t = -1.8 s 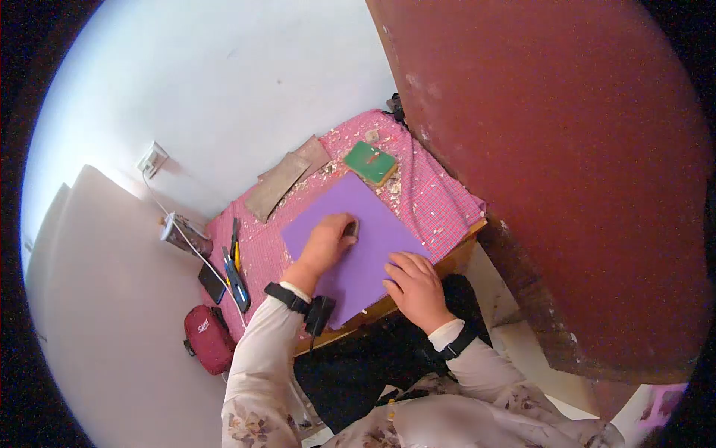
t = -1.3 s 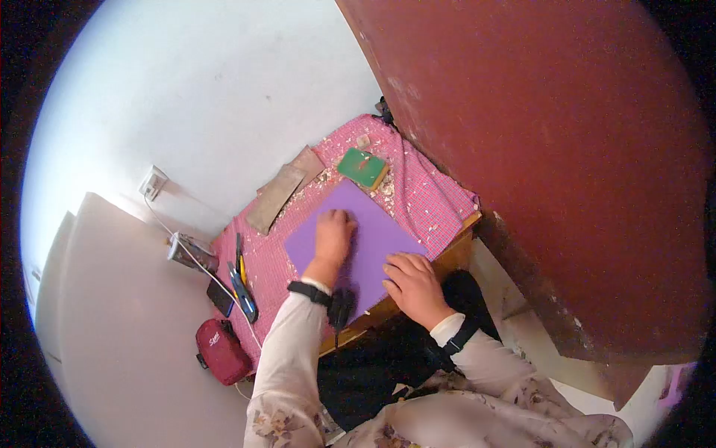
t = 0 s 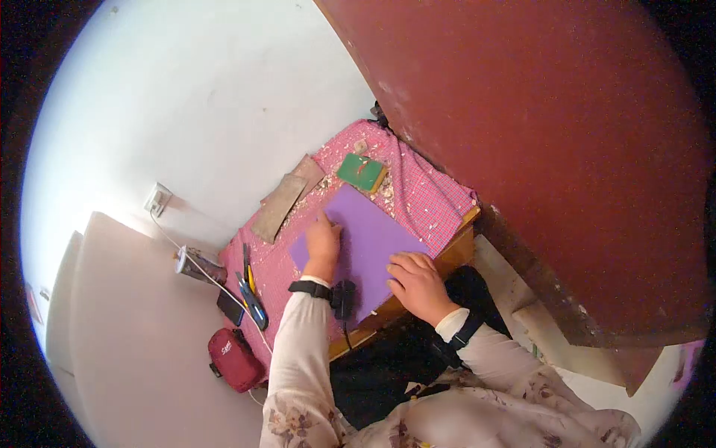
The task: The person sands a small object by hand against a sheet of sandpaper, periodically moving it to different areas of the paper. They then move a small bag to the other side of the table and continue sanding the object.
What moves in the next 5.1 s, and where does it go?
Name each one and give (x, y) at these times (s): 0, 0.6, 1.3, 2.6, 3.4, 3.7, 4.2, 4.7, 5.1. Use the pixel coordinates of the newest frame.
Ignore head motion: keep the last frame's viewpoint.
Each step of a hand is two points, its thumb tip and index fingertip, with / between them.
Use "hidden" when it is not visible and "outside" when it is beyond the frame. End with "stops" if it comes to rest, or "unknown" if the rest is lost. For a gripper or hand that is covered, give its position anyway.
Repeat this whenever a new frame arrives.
small round wooden disc: (332, 226) (351, 241) (325, 226) (327, 226) (334, 236) (347, 246) (353, 249) (350, 243) (355, 246)
left hand: (341, 230)/(326, 212) (359, 248)/(347, 233) (332, 224)/(318, 210) (335, 231)/(323, 220) (343, 242)/(332, 232) (351, 249)/(339, 234) (359, 255)/(349, 242) stops

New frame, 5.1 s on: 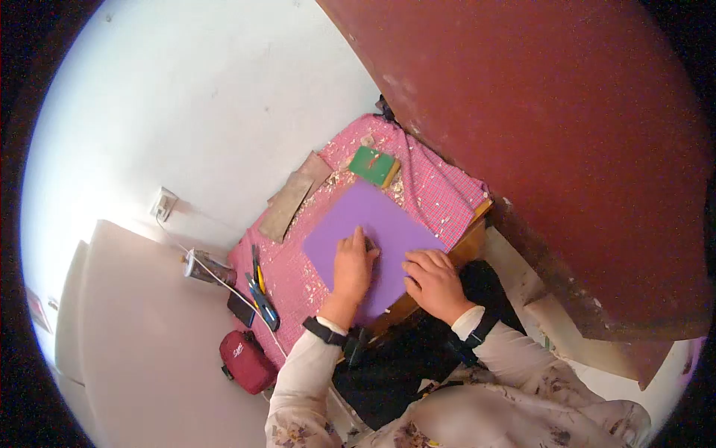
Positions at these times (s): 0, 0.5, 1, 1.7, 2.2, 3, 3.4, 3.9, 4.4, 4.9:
small round wooden disc: (366, 243) (360, 237) (343, 240) (341, 242) (340, 232) (348, 228) (346, 229) (363, 240) (360, 240) (337, 232)
left hand: (371, 248)/(359, 237) (367, 245)/(355, 231) (330, 238)/(318, 221) (346, 255)/(340, 229) (350, 235)/(342, 223) (359, 231)/(350, 225) (354, 231)/(345, 226) (368, 244)/(357, 225) (368, 245)/(358, 236) (350, 237)/(341, 232)
right hand: (408, 279)/(407, 266) (408, 281)/(407, 266) (394, 256)/(397, 250) stops

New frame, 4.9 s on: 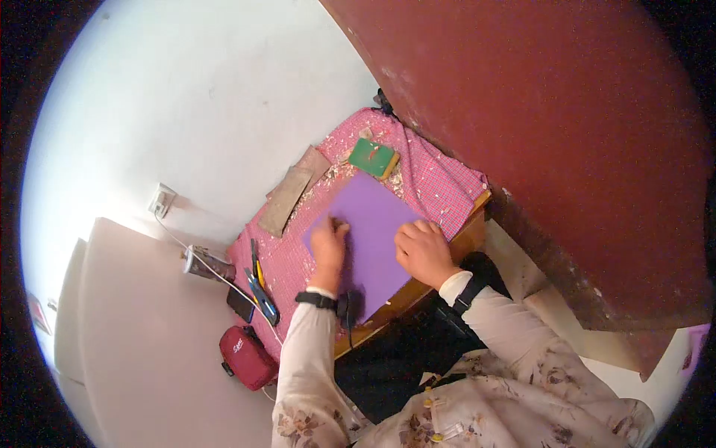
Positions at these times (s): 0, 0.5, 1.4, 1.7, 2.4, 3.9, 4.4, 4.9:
small round wooden disc: (337, 225) (333, 222) (332, 227) (329, 227) (357, 232) (335, 224) stops
purple sandpaper sheet: (367, 242) (367, 241) (366, 242) (364, 242) (364, 241) (366, 244) (356, 255) (351, 257)
left hand: (350, 229)/(341, 224) (344, 223)/(331, 217) (343, 230)/(331, 221) (342, 230)/(329, 220) (362, 236)/(351, 223) (339, 222)/(329, 213) (334, 280)/(322, 268) (327, 279)/(322, 275)
right hand: (398, 249)/(400, 244) (400, 249)/(401, 243) (399, 248)/(401, 244) (400, 248)/(402, 245) (400, 247)/(402, 244) (400, 249)/(402, 246) (386, 260)/(388, 248) (335, 233)/(324, 227)

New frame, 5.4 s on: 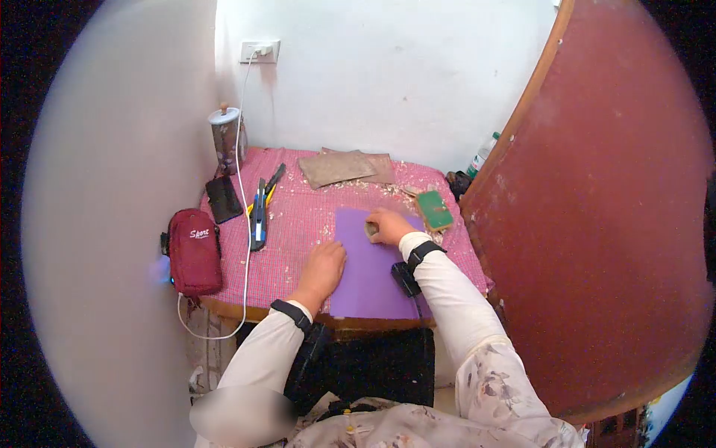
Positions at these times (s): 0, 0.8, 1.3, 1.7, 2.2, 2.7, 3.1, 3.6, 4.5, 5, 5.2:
small round wooden disc: (373, 230) (374, 240) (392, 238) (388, 240) (394, 236) (396, 236) (397, 236) (386, 243) (387, 250) (389, 237) (370, 250)
right hand: (371, 238)/(364, 222) (372, 248)/(371, 236) (389, 243)/(390, 237) (384, 246)/(387, 240) (393, 242)/(393, 237) (396, 243)/(397, 236) (392, 245)/(393, 237) (383, 247)/(386, 242) (386, 255)/(389, 247) (385, 242)/(389, 236) (367, 257)/(367, 248)

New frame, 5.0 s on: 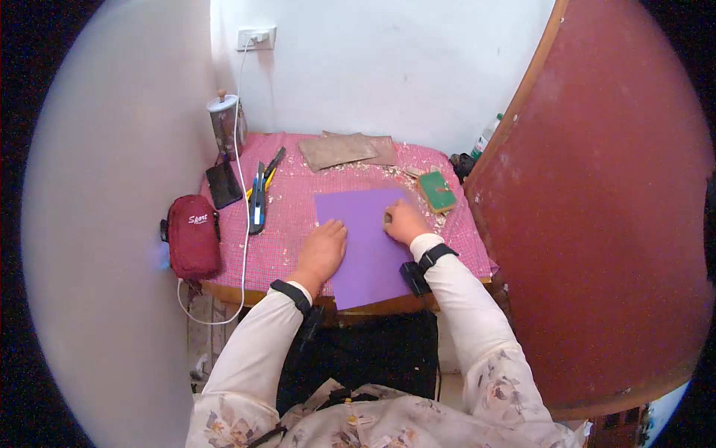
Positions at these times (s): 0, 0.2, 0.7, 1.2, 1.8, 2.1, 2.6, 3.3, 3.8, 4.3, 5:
small round wooden disc: (389, 218) (369, 231) (384, 222) (397, 219) (377, 237) (383, 226) (375, 238) (401, 223) (387, 226) (377, 235) (398, 220)
right hand: (386, 224)/(389, 218) (366, 238)/(366, 229) (381, 226)/(382, 220) (393, 226)/(397, 215) (373, 245)/(376, 236) (380, 232)/(382, 224) (374, 245)/(374, 235) (400, 230)/(402, 222) (384, 232)/(386, 225) (374, 242)/(375, 229) (391, 231)/(399, 216)

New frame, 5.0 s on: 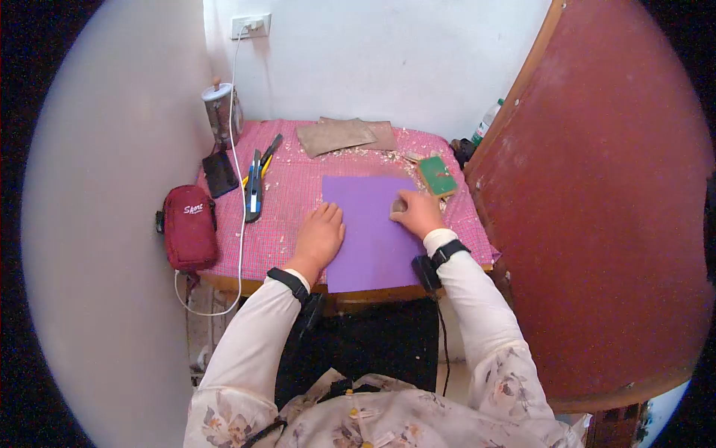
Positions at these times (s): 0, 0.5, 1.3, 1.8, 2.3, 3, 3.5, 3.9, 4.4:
small round wooden disc: (398, 206) (388, 211) (382, 214) (390, 209) (390, 209) (381, 193) (390, 208) (387, 210) (370, 201)
purple sandpaper sheet: (374, 232) (373, 232) (372, 230) (375, 230) (383, 229) (395, 229) (395, 227) (393, 228) (389, 231)
left hand: (343, 224)/(339, 209) (341, 226)/(338, 210) (340, 227)/(336, 213) (342, 227)/(338, 213) (378, 217)/(382, 199) (386, 203)/(385, 191) (394, 217)/(395, 199) (392, 219)/(390, 203) (376, 213)/(371, 202)
right hand: (391, 217)/(399, 202) (384, 220)/(391, 206) (378, 222)/(386, 209) (389, 230)/(399, 206) (405, 267)/(412, 255) stops

